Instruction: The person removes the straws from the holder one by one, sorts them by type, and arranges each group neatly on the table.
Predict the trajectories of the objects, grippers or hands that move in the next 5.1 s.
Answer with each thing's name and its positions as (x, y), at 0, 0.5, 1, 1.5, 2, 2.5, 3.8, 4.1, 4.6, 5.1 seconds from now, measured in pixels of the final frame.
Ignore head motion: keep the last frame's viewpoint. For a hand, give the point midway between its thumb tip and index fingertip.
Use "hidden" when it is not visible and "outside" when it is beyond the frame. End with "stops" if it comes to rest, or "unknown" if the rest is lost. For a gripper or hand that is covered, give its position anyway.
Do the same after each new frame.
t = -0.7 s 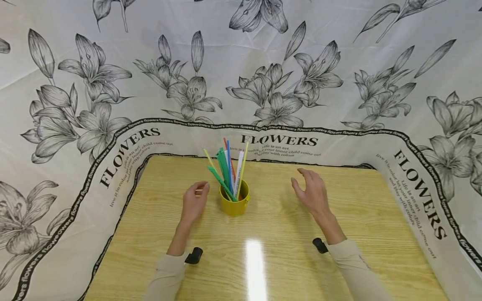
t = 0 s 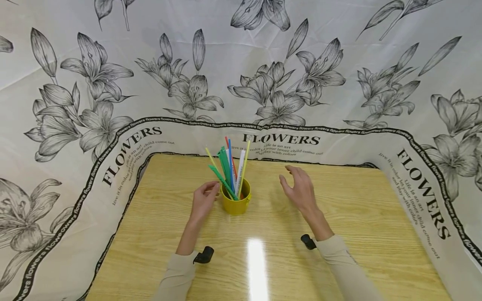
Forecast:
yellow straw: (244, 169) (244, 169) (244, 169) (244, 169) (244, 168) (247, 169) (279, 164) (280, 172) (278, 183) (272, 197)
right hand: (290, 172) (280, 171) (271, 171) (259, 169) (251, 170) (254, 170) (290, 159) (291, 165) (288, 177) (282, 187)

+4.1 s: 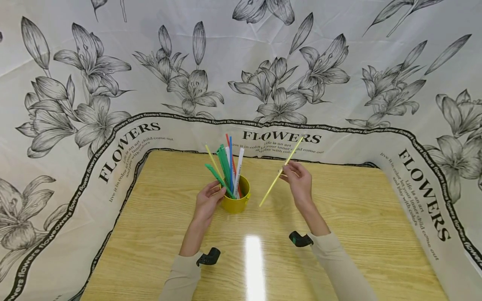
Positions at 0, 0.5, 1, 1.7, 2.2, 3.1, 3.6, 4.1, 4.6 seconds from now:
yellow straw: (281, 171) (279, 183) (273, 196) (268, 204) (266, 209) stops
right hand: (292, 164) (288, 176) (282, 185) (276, 196) (272, 200) (272, 194) (269, 182) (264, 173) (254, 169)

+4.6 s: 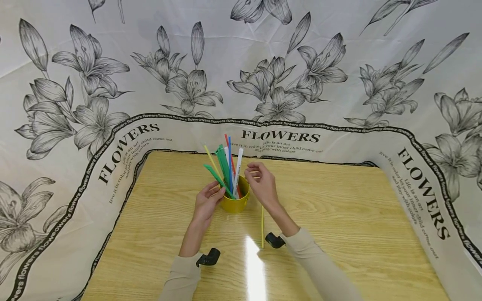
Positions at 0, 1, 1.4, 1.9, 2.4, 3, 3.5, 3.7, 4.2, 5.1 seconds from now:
blue straw: (230, 164) (229, 164) (229, 164) (238, 162) (249, 158) (259, 156) (269, 158) (271, 162) (274, 171) (277, 192)
right hand: (253, 168) (238, 174) (238, 174) (244, 168) (255, 160) (266, 156) (277, 157) (279, 161) (281, 170) (283, 191)

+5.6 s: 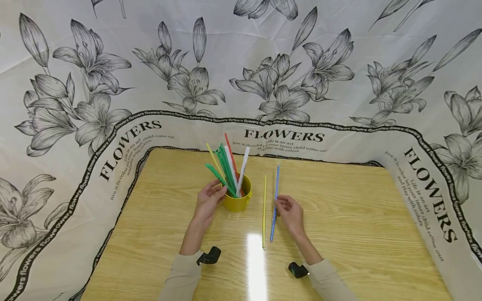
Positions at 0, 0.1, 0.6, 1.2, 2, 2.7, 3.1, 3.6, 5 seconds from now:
blue straw: (275, 202) (274, 205) (271, 208) stops
right hand: (282, 199) (282, 200) (278, 203) (276, 203) (273, 181) (259, 168) (248, 164) (234, 165) (233, 170)

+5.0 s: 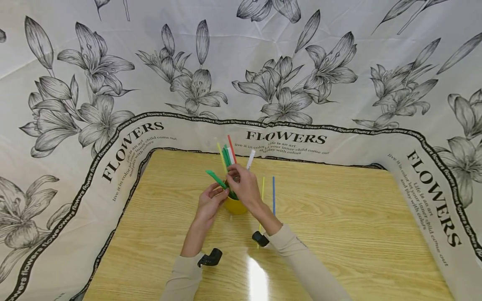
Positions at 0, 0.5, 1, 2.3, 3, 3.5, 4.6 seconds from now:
yellow straw: (224, 166) (234, 163) (244, 157) (272, 169) (277, 192) (276, 200) (269, 210)
right hand: (235, 172) (242, 166) (251, 157) (281, 164) (289, 178) (286, 189) (277, 196)

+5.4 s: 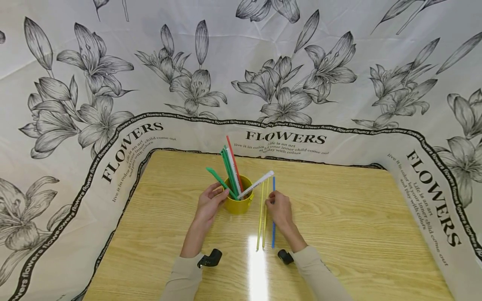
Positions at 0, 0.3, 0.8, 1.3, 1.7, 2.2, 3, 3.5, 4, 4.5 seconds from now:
red straw: (234, 163) (234, 163) (234, 163) (234, 163) (234, 163) (234, 163) (234, 163) (235, 162) (235, 162) (242, 154)
right hand: (275, 199) (276, 196) (279, 181) (282, 165) (277, 157) (262, 153) (248, 151) (243, 158) (242, 161) (248, 152)

